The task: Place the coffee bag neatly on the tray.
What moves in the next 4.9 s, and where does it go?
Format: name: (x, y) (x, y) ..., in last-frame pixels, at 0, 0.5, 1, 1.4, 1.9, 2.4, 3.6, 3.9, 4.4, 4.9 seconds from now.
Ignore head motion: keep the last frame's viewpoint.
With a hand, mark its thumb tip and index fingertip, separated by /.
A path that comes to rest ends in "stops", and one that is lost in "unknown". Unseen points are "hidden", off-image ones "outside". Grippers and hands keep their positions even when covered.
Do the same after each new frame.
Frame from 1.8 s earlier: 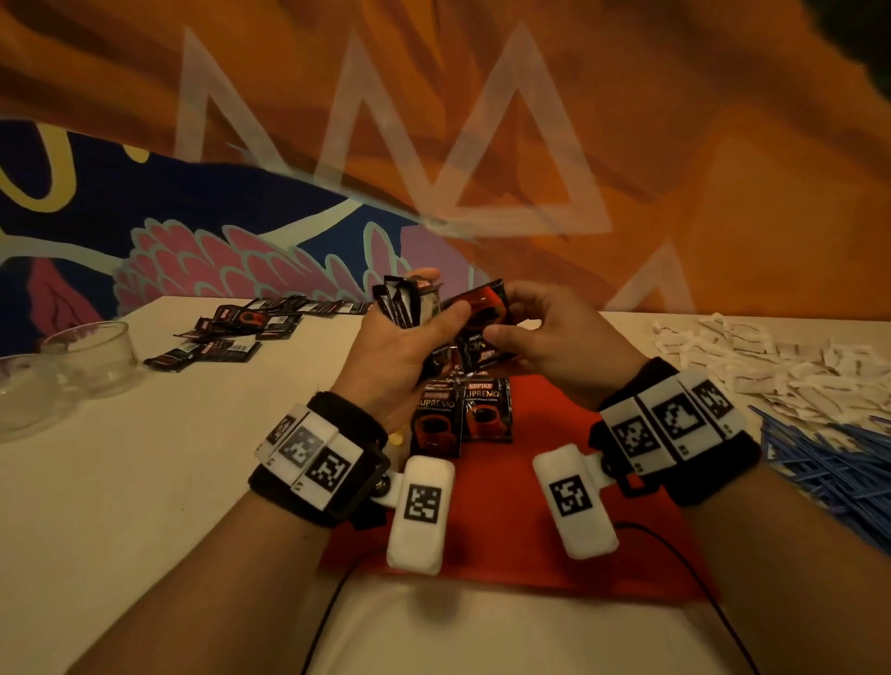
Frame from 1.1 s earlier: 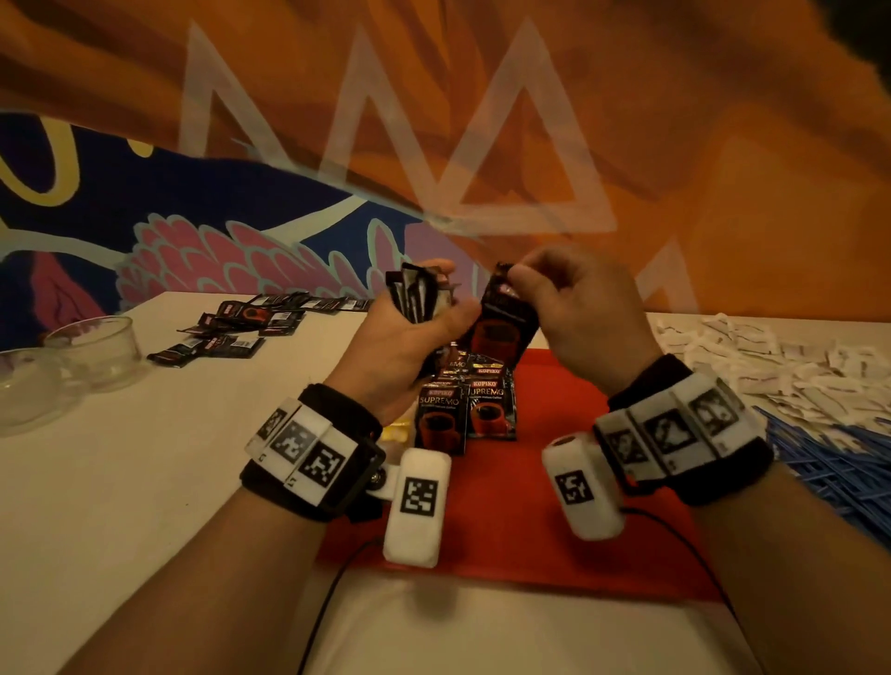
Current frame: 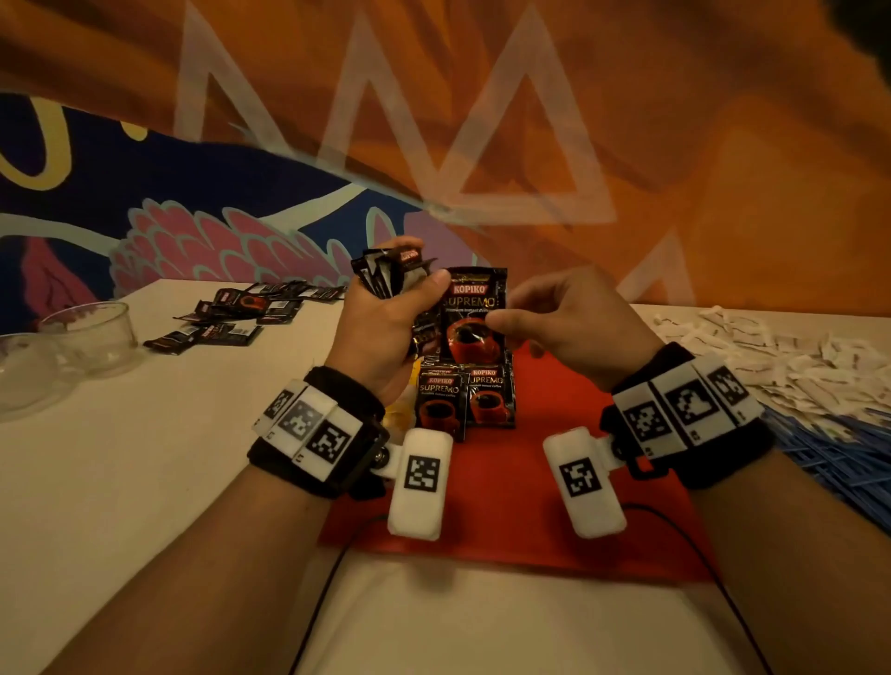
bunch of black coffee sachets: (391, 273) (375, 305) (392, 308) (399, 313) (395, 315) (380, 273) (362, 289) (343, 292) (341, 294) (356, 299)
black Kopiko coffee sachet: (473, 315) (498, 406) (487, 409) stops
black Kopiko coffee sachet: hidden hidden hidden (425, 300) (463, 274) (454, 306) (452, 347) (450, 411) (438, 419) (438, 421)
left hand: (444, 279)/(429, 248) (401, 285)/(400, 283) (406, 294)/(420, 287) (434, 307)/(442, 299) (410, 263)/(425, 288) (436, 289)/(435, 277) (398, 265)/(398, 276) (373, 271)/(372, 274) (372, 274)/(371, 275) (385, 275)/(380, 279)
right hand: (490, 317)/(497, 324) (514, 405)/(521, 410) (506, 408)/(518, 404) (500, 357)/(518, 357) (470, 292)/(481, 277) (470, 301)/(475, 284) (466, 350)/(475, 347) (468, 412)/(474, 405) (451, 413)/(461, 413) (448, 411)/(467, 409)

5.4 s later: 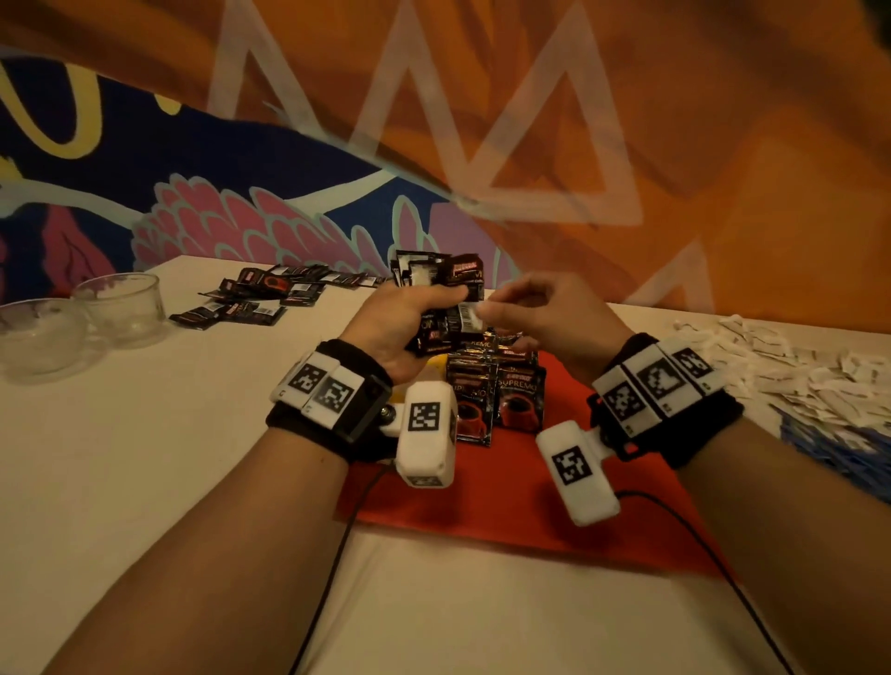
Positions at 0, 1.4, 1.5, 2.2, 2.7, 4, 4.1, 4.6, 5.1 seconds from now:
bunch of black coffee sachets: (429, 281) (428, 268) (425, 268) (431, 266) (433, 270) (412, 302) (416, 303) (432, 288) (436, 297)
black Kopiko coffee sachet: (454, 322) (476, 303) (470, 309) (475, 310) (474, 327) (517, 414) stops
black Kopiko coffee sachet: hidden hidden hidden hidden hidden hidden hidden (467, 292) (482, 313)
left hand: (465, 293)/(472, 284) (467, 259)/(474, 264) (469, 268)/(474, 272) (477, 267)/(470, 266) (472, 280)/(475, 270) (440, 277)/(437, 283) (434, 286)/(445, 287) (480, 296)/(483, 292) (470, 271)/(489, 290)
right hand: (473, 309)/(488, 306) (480, 324)/(505, 301) (480, 330)/(498, 312) (496, 335)/(493, 323) (495, 345)/(487, 333) (533, 408)/(550, 409) (530, 391)/(547, 385) (478, 324)/(488, 299) (508, 298)/(497, 288)

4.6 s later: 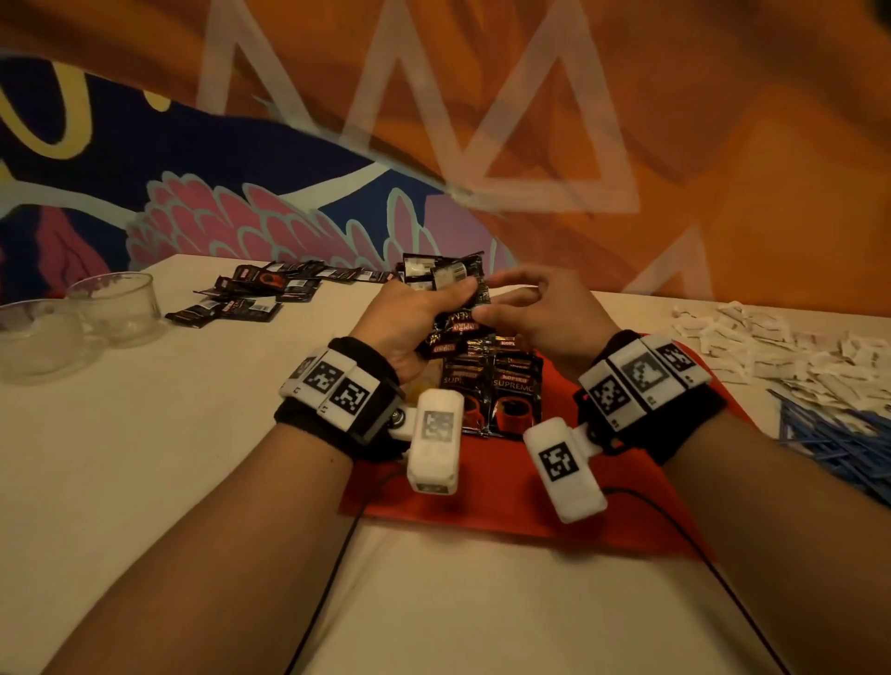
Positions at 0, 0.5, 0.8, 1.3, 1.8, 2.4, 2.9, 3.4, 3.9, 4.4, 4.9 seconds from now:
bunch of black coffee sachets: (426, 280) (430, 288) (410, 254) (417, 254) (408, 253) (382, 278) (384, 280) (388, 284) (416, 272) (418, 263) (416, 256)
black Kopiko coffee sachet: (461, 283) (476, 304) (473, 285) (467, 294) (461, 319) (470, 405) (466, 412) (467, 422) stops
black Kopiko coffee sachet: hidden hidden hidden hidden hidden hidden hidden hidden (455, 286) (476, 286) (474, 293)
left hand: (474, 286)/(478, 283) (463, 261)/(483, 280) (463, 262)/(458, 250) (460, 255)/(463, 254) (448, 243)/(445, 257) (403, 257)/(403, 262) (403, 255)/(404, 262) (404, 265)/(406, 265) (464, 278)/(465, 271) (461, 262)/(470, 275) (467, 255)/(465, 256)
right hand: (472, 314)/(483, 289) (502, 288)/(490, 277) (485, 283)/(494, 272) (481, 298)/(482, 295) (473, 320)/(489, 330) (474, 404)/(486, 413) (471, 407)/(491, 410) (476, 398)/(495, 402) (464, 302)/(473, 290) (510, 288)/(490, 277) (482, 299)/(481, 291)

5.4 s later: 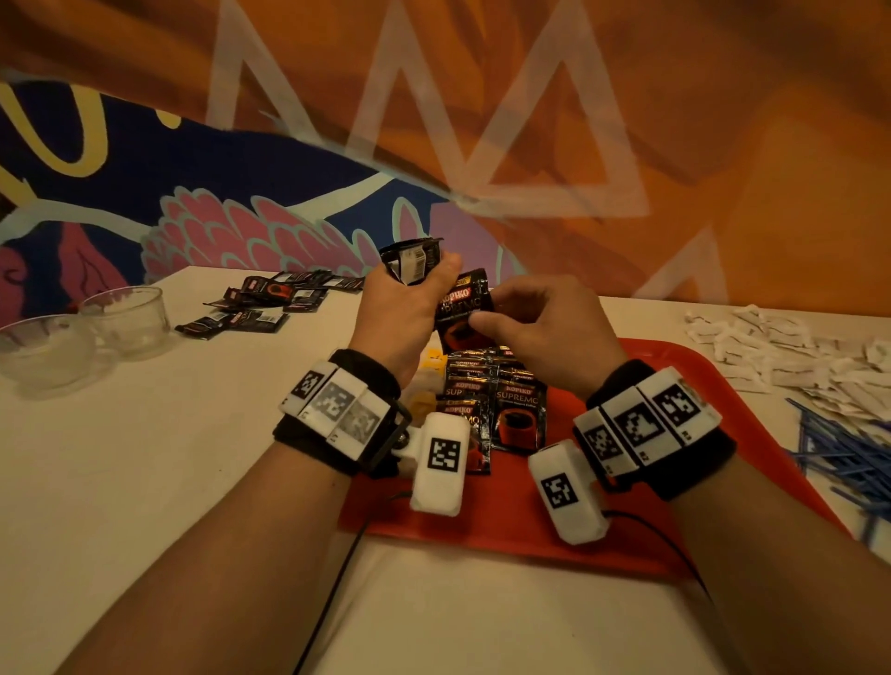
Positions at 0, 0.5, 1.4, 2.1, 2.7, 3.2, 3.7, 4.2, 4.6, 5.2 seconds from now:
bunch of black coffee sachets: (412, 264) (407, 290) (409, 294) (407, 295) (425, 303) (447, 311) (409, 265) (417, 264) (423, 267) (384, 283)
black Kopiko coffee sachet: (464, 310) (522, 390) (518, 436) stops
black Kopiko coffee sachet: hidden hidden hidden hidden (446, 288) (509, 284) (471, 299) (473, 309) (471, 326) (470, 444)
left hand: (453, 259)/(451, 259) (434, 263)/(435, 272) (433, 277)/(431, 278) (430, 274)/(428, 280) (459, 296)/(461, 290) (450, 239)/(481, 297) (463, 276)/(459, 265) (463, 264)/(463, 267) (474, 273)/(465, 267) (408, 263)/(408, 260)
right hand: (471, 314)/(472, 311) (533, 397)/(551, 394) (486, 419)/(499, 375) (451, 456)/(453, 405) (483, 319)/(494, 316) (516, 292)/(514, 274) (490, 287)/(503, 268) (488, 313)/(484, 303) (486, 331)/(491, 328) (470, 449)/(483, 459)

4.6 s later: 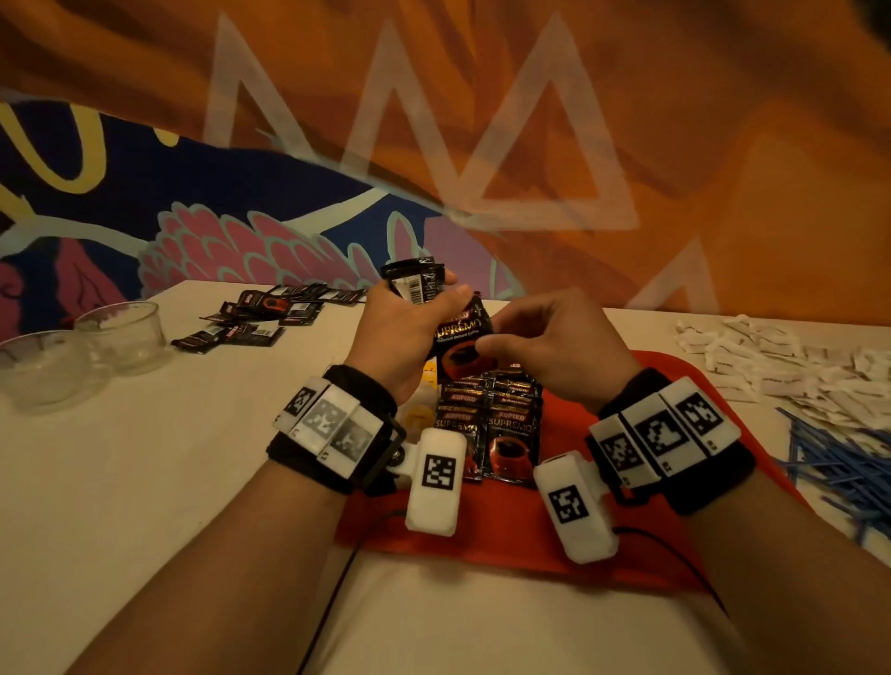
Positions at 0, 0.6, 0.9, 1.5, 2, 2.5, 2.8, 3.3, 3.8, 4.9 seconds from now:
bunch of black coffee sachets: (415, 283) (377, 298) (383, 305) (403, 307) (415, 305) (409, 291) (410, 286) (420, 290) hidden hidden
black Kopiko coffee sachet: (462, 340) (464, 456) stops
black Kopiko coffee sachet: hidden hidden hidden hidden (459, 298) (461, 336) (464, 331) (472, 336) (506, 391) (510, 470)
left hand: (465, 289)/(456, 282) (400, 278)/(400, 275) (404, 283)/(406, 277) (410, 292)/(424, 285) (465, 285)/(469, 297) (461, 293)/(462, 291) (469, 300)/(460, 284) (464, 292)/(461, 289) (431, 275)/(432, 283) (414, 297)/(427, 296)
right hand: (477, 345)/(482, 342) (463, 462)/(476, 472) (464, 458)/(482, 465) (469, 416)/(494, 426) (459, 327)/(467, 304) (504, 315)/(474, 306) (466, 330)/(471, 319) (478, 333)/(479, 325) (515, 389)/(528, 376) (528, 448)/(549, 446)

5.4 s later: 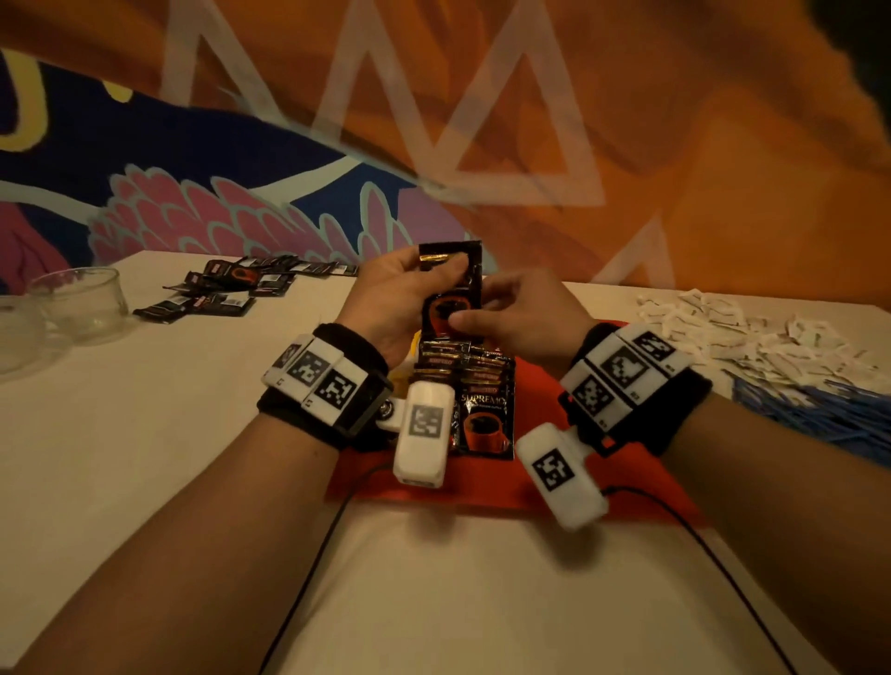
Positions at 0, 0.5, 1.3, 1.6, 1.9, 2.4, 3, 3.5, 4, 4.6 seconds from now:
black Kopiko coffee sachet: (451, 290) (445, 297) (419, 441) (426, 443) stops
loose pile of black coffee sachets: (213, 291) (213, 291) (213, 291) (213, 291) (213, 291) (213, 291) (254, 277) (260, 282) (265, 286) (272, 338)
left hand: (459, 261)/(461, 259) (436, 239)/(426, 251) (431, 427)/(406, 401) (432, 426)/(414, 399) (430, 426)/(414, 398) (403, 377)/(385, 363) (251, 295)/(248, 269) (278, 296)/(267, 282) (234, 317)/(245, 299) (244, 376)/(286, 341)
right hand: (447, 323)/(456, 311) (451, 336)/(468, 322) (498, 431)/(509, 427) (503, 428)/(511, 427) (534, 394)/(536, 386) (534, 380)/(530, 367) (488, 341)/(491, 325) (483, 341)/(483, 328) (488, 335)/(490, 325) (352, 363)/(356, 354)

